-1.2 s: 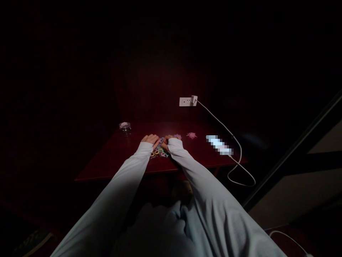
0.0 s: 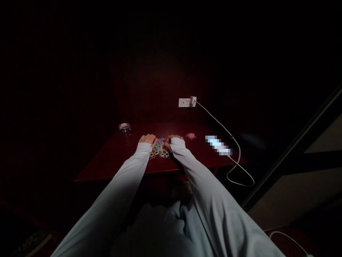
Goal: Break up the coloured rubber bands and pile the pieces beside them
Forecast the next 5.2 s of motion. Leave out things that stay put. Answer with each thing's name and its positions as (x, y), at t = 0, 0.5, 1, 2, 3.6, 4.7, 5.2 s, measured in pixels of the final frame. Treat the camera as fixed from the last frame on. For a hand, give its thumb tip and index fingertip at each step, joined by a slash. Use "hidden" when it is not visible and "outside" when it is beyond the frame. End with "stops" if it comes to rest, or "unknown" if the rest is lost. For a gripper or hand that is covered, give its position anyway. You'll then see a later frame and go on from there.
pile of multicoloured rubber bands: (159, 149) (159, 149) (159, 149) (159, 149) (159, 149) (159, 149) (152, 149)
left hand: (155, 138)/(155, 142) (153, 137)/(153, 141) (156, 138)/(155, 142) (158, 139)/(158, 141) (158, 140)/(158, 142) (153, 139)/(154, 140) (147, 135)/(148, 139)
right hand: (165, 143)/(166, 143) (168, 143)/(168, 142) (164, 143)/(165, 143) (176, 138)/(176, 138) unknown

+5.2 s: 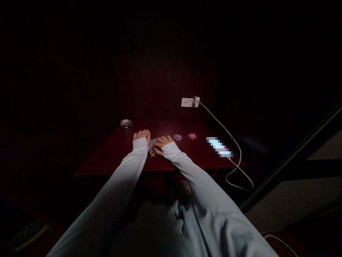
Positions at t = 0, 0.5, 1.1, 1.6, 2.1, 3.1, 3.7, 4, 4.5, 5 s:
pile of multicoloured rubber bands: (153, 146) (154, 147) (155, 147) (158, 148) stops
left hand: (148, 132)/(149, 136) (150, 134)/(151, 137) (151, 134)/(152, 138) (154, 135)/(155, 138) (158, 138)/(158, 140) stops
right hand: (154, 146)/(154, 145) (155, 149)/(156, 146) (156, 147)/(158, 147) (160, 141)/(160, 142) (161, 139)/(161, 141) (161, 141)/(161, 142) (161, 141)/(161, 142) (161, 141)/(161, 141) (162, 141)/(163, 142) (164, 141)/(165, 140)

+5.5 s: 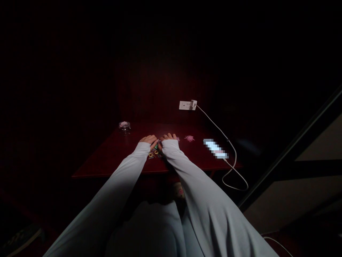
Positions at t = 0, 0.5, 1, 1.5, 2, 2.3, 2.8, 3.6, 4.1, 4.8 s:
right hand: (159, 143)/(160, 140) (163, 143)/(163, 144) (163, 144)/(164, 145) (166, 145)/(165, 146) (163, 146)/(164, 144) (163, 144)/(164, 144) (165, 146)/(166, 143) (163, 145)/(164, 144) (164, 145)/(164, 143) (178, 136)/(179, 138)

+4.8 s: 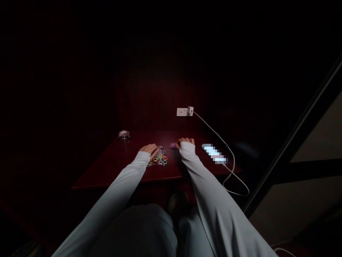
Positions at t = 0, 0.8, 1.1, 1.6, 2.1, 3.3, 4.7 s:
right hand: (176, 143)/(177, 144) (177, 145)/(178, 146) (178, 144)/(179, 145) (164, 149)/(161, 147) (166, 150)/(164, 148) (160, 152)/(162, 153) (162, 151)/(163, 152)

